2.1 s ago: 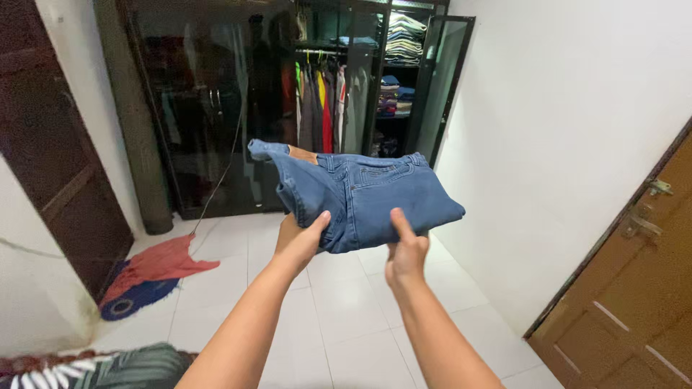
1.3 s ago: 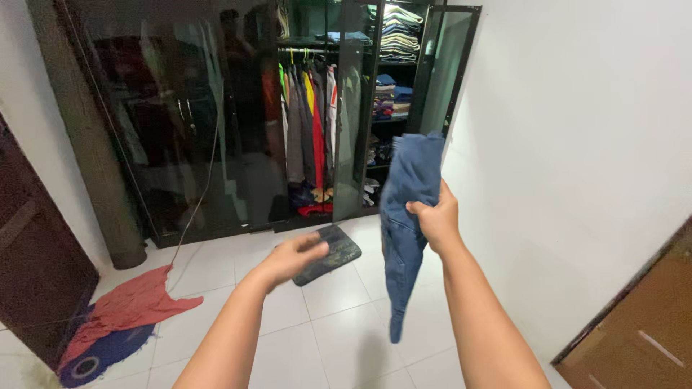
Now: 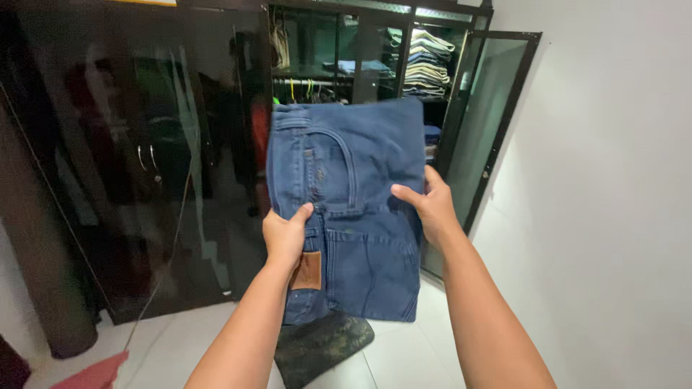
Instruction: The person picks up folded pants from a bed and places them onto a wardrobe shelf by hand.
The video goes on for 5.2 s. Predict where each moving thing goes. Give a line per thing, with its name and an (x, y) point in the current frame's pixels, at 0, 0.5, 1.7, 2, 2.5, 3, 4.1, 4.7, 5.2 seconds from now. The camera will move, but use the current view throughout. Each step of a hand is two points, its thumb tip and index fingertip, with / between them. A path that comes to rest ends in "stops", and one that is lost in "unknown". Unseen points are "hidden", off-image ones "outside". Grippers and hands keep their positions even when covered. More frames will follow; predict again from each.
folded blue jeans: (348, 211) (315, 175) (309, 118) (311, 111) (315, 110) (336, 111) (351, 87) (350, 65) (346, 56)
left hand: (311, 205)/(299, 199) (291, 165)/(278, 160) (296, 114)/(280, 109) (298, 107)/(287, 101) (303, 105)/(290, 99) (322, 105)/(310, 100) (339, 73)/(336, 68) (335, 53)/(330, 37) (332, 43)/(323, 28)
right hand: (394, 189)/(402, 170) (345, 177)/(350, 167) (331, 121)/(331, 120) (331, 115)/(331, 114) (333, 115)/(337, 112) (354, 116)/(355, 115) (371, 87)/(376, 75) (370, 57)/(373, 45) (362, 48)/(364, 36)

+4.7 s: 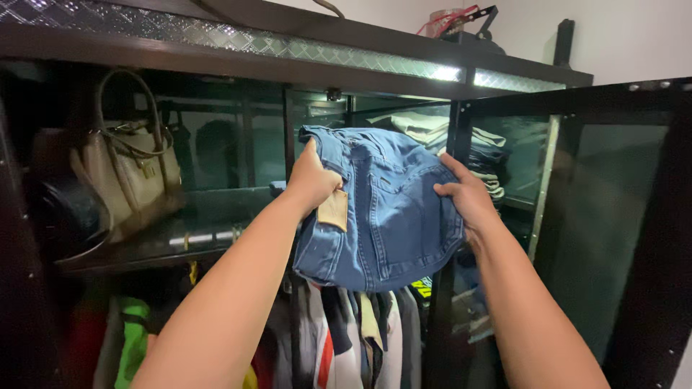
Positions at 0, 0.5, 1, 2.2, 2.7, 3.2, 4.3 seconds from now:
folded blue jeans: (378, 207) (358, 176) (343, 167) (354, 182) (341, 189) (342, 191) (348, 188)
left hand: (336, 182)/(320, 140) (324, 151)/(302, 118) (310, 141)/(290, 114) (369, 193)/(348, 182) (321, 186)/(309, 173) (315, 175)/(303, 168) (355, 189)/(341, 177)
right hand: (437, 189)/(437, 156) (396, 159)/(398, 133) (379, 149)/(382, 126) (386, 188)/(390, 189) (355, 174)/(362, 160) (361, 180)/(369, 174) (359, 180)/(369, 173)

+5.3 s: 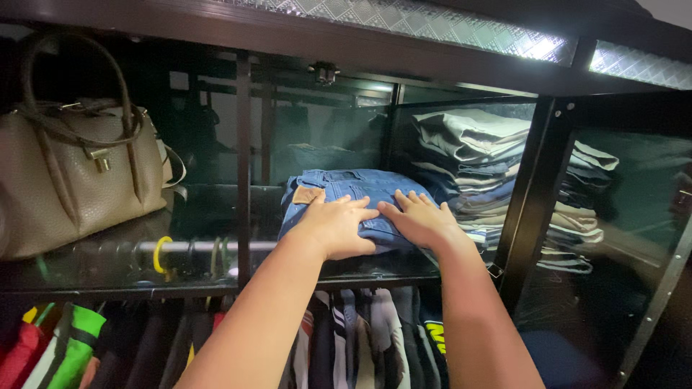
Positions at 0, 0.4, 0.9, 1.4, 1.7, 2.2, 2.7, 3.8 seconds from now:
left hand: (370, 252)/(376, 213) (367, 249)/(378, 215) (360, 249)/(372, 218) (366, 261)/(348, 207) (362, 262)/(340, 206) (335, 283)/(322, 222) (382, 374)/(357, 288) unknown
right hand: (381, 208)/(398, 190) (383, 209)/(399, 193) (378, 212)/(395, 195) (384, 218)/(405, 207) (378, 225)/(397, 221) (359, 241)/(390, 214) (389, 357)/(421, 298) outside

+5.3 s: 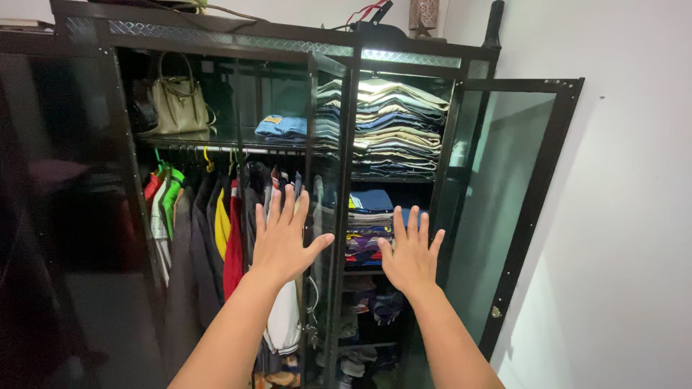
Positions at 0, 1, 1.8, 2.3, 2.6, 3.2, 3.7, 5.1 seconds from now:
left hand: (330, 238)/(302, 192) (270, 247)/(226, 197) outside unknown
right hand: (381, 240)/(400, 209) (320, 235)/(335, 200) outside outside unknown

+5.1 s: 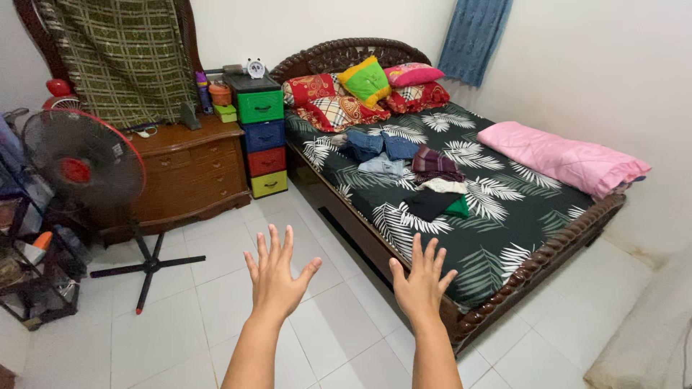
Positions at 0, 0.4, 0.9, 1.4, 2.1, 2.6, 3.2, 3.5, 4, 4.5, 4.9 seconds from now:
left hand: (321, 262)/(289, 228) (352, 210)/(325, 182) (371, 192)/(347, 172) (359, 159)/(340, 141) (326, 134)/(310, 118) (327, 104)/(311, 89) (328, 96)/(315, 82) (325, 89)/(313, 76) (318, 89)/(311, 77) (324, 111)/(320, 102) (341, 110)/(339, 98)
right hand: (393, 261)/(419, 235) (408, 216)/(429, 194) (422, 201)/(440, 185) (410, 172)/(428, 156) (373, 143)/(390, 129) (362, 115)/(376, 101) (359, 106)/(370, 94) (355, 99)/(367, 89) (349, 100)/(360, 91) (354, 121)/(365, 113) (365, 125)/(378, 117)

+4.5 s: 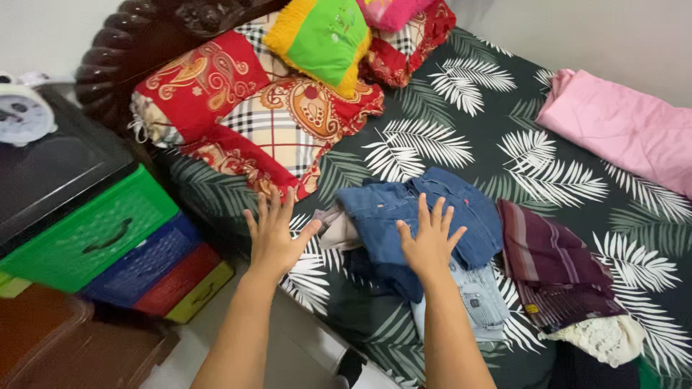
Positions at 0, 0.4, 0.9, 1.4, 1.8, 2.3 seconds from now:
left hand: (318, 225)/(289, 188) (375, 223)/(352, 175) outside unknown
right hand: (399, 224)/(424, 195) (438, 240)/(472, 214) outside unknown

